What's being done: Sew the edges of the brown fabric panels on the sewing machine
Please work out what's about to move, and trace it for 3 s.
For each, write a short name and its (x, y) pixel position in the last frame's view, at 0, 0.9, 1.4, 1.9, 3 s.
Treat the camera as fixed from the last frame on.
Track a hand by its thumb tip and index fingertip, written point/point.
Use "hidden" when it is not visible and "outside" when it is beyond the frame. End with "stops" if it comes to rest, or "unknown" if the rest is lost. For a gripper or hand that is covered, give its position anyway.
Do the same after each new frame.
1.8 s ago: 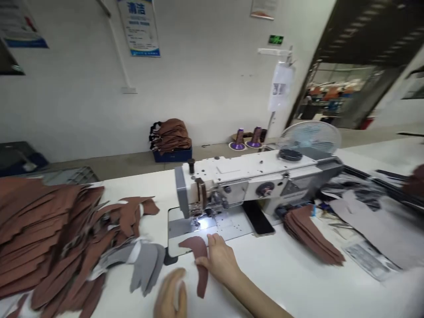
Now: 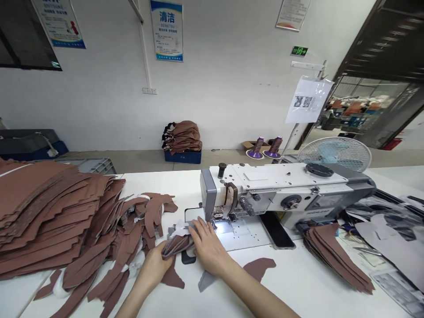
bunch of grey-backed curved brown panels: (178, 244) (176, 247) (172, 245) (169, 255) (169, 247)
left hand: (171, 254)/(175, 245) (177, 253)/(174, 243) (174, 263)/(172, 240) (169, 252)/(167, 242) (170, 252)/(171, 248)
right hand: (198, 244)/(189, 228) (195, 259)/(191, 254) (175, 281)/(177, 244) (193, 231)/(187, 217) (171, 276)/(162, 261)

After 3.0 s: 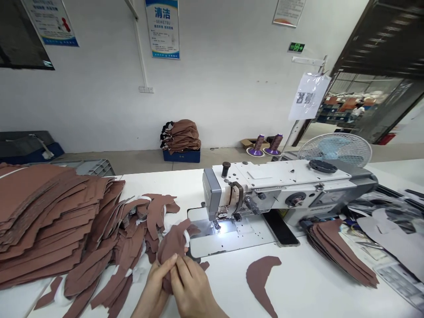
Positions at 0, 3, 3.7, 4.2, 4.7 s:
single crescent brown fabric panel: (258, 276) (335, 317) (398, 250) hidden hidden
bunch of grey-backed curved brown panels: (174, 250) (351, 238) stops
left hand: (175, 256)/(176, 251) (284, 290)/(285, 299) unknown
right hand: (178, 281)/(168, 265) (300, 301)/(301, 302) (388, 241)/(388, 245) (187, 242)/(186, 243) (163, 223)/(162, 219)

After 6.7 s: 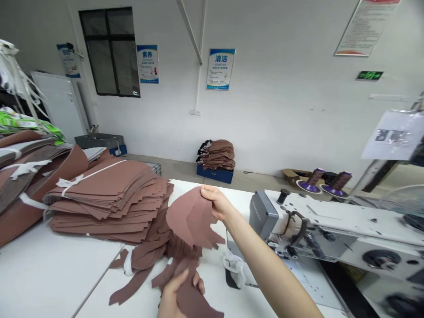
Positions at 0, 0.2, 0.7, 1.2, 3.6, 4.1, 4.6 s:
bunch of notched brown fabric pieces: (190, 296) (196, 304) (234, 317) (273, 300) hidden (201, 292) (198, 290)
fanned bunch of brown fabric pieces: (193, 219) (206, 294) hidden hidden hidden hidden hidden
small white-tied bundle of grey-backed pieces: hidden (202, 225) (202, 225) (202, 225) (202, 225) (204, 224) (204, 246)
left hand: (189, 266)/(192, 279) (181, 269)/(194, 269) (239, 304)/(238, 295) (297, 298)/(271, 287) unknown
right hand: (200, 191)/(200, 196) (201, 253)/(204, 251) (252, 281)/(249, 273) outside outside (216, 228)/(218, 226) unknown

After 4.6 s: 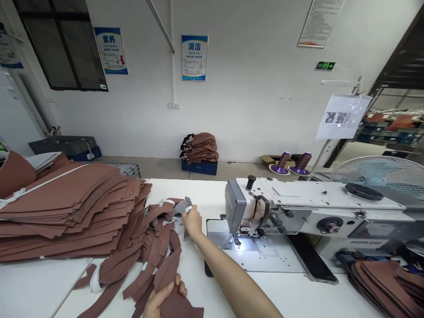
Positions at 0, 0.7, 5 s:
bunch of notched brown fabric pieces: (172, 292) (176, 265) outside
small white-tied bundle of grey-backed pieces: (183, 244) (182, 295) hidden
left hand: (173, 279)/(175, 283) (183, 273)/(180, 271) outside/(316, 311)

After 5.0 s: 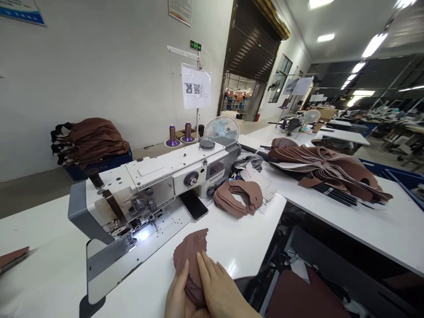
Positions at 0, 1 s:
bunch of notched brown fabric pieces: (191, 261) (213, 210)
left hand: (188, 260)/(192, 250) (200, 208)/(201, 206)
right hand: (196, 306)/(194, 257) (220, 222)/(212, 205)

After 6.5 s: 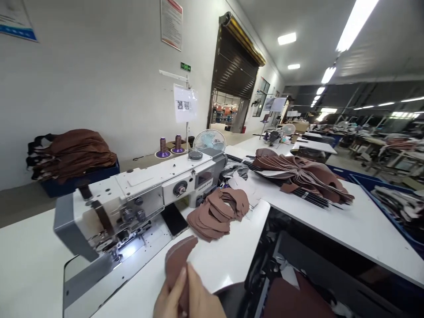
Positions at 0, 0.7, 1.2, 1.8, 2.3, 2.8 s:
bunch of notched brown fabric pieces: (205, 223) (205, 223) (205, 223) (207, 226) (208, 230) (216, 225)
small stack of rounded brown fabric pieces: (179, 263) (204, 212) (199, 217) (201, 221) (203, 226) (213, 228)
left hand: (183, 269)/(181, 265) (204, 214)/(205, 209) (195, 224)/(189, 217) (199, 229)/(192, 222) (199, 220)/(199, 219) (218, 235)/(211, 224)
right hand: (186, 300)/(182, 262) (209, 228)/(206, 210) (204, 226)/(201, 211) (202, 224)/(205, 204) (205, 228)/(206, 208) (221, 244)/(228, 219)

